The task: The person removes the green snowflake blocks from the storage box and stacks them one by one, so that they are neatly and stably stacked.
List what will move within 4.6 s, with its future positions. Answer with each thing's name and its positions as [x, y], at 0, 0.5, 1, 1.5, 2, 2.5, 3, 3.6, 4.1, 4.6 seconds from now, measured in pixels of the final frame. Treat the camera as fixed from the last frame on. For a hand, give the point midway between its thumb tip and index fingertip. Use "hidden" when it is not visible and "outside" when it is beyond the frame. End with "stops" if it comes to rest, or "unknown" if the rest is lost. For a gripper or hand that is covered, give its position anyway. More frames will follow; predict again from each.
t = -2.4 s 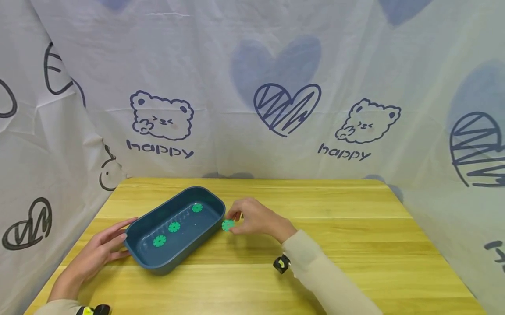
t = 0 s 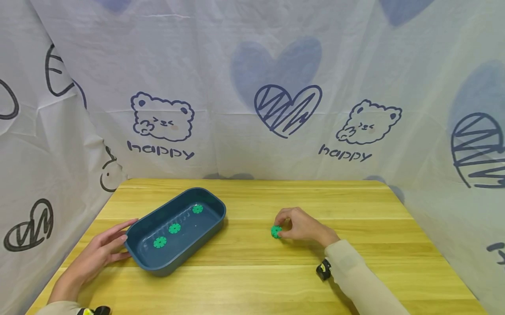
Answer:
right hand: [272, 228] [272, 229] [272, 230] [273, 231] [273, 231] [271, 224] [237, 212] [199, 211] stops

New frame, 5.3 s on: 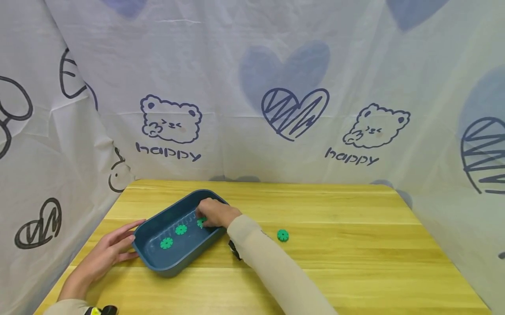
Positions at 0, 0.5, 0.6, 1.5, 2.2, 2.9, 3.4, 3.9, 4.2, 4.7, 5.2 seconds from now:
green snowflake block: [202, 223] [199, 220] [198, 219] [236, 216] [271, 224] [282, 231] stops
right hand: [201, 219] [199, 217] [198, 216] [234, 216] [267, 222] [277, 228] stops

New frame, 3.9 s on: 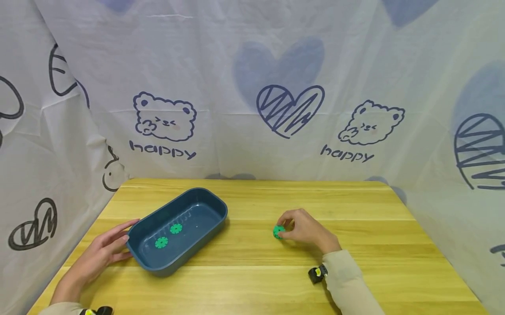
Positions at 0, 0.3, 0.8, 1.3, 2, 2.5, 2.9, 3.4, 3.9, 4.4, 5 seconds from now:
right hand: [274, 228] [274, 228] [274, 228] [273, 228] [274, 226] [272, 218] [239, 215] [196, 218] [180, 227] [180, 229] [182, 230]

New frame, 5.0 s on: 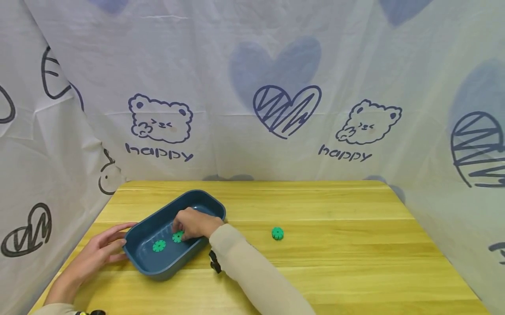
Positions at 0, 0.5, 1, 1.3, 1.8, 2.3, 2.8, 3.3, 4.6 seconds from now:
green snowflake block: [178, 236] [186, 225] [224, 219] [250, 219] [274, 226] [277, 230] [277, 231] [277, 232] hidden
right hand: [180, 233] [189, 222] [224, 218] [248, 218] [270, 223] [274, 227] stops

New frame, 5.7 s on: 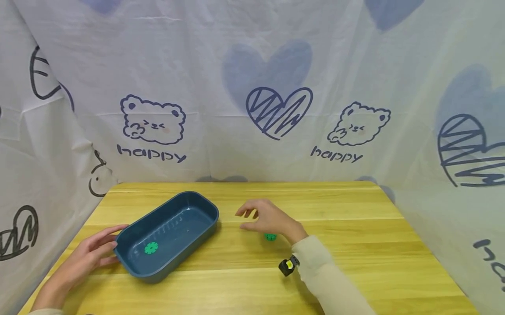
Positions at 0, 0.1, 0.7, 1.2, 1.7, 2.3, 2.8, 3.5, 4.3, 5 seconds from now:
green snowflake block: [151, 248] [151, 248] [151, 248] [151, 248] [151, 248] [153, 249] [156, 250] [158, 246] [199, 222] [256, 223]
right hand: [237, 219] [227, 219] [181, 228] [166, 240] [155, 249] [156, 248] [157, 246] [158, 246] [197, 224] [251, 223]

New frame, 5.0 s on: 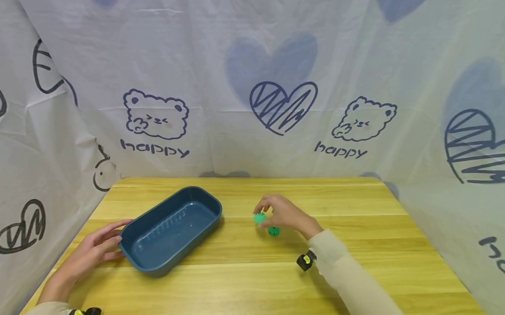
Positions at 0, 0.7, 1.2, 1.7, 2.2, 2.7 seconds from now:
green snowflake block: [260, 218] [274, 225] stops
right hand: [254, 218] [268, 225] stops

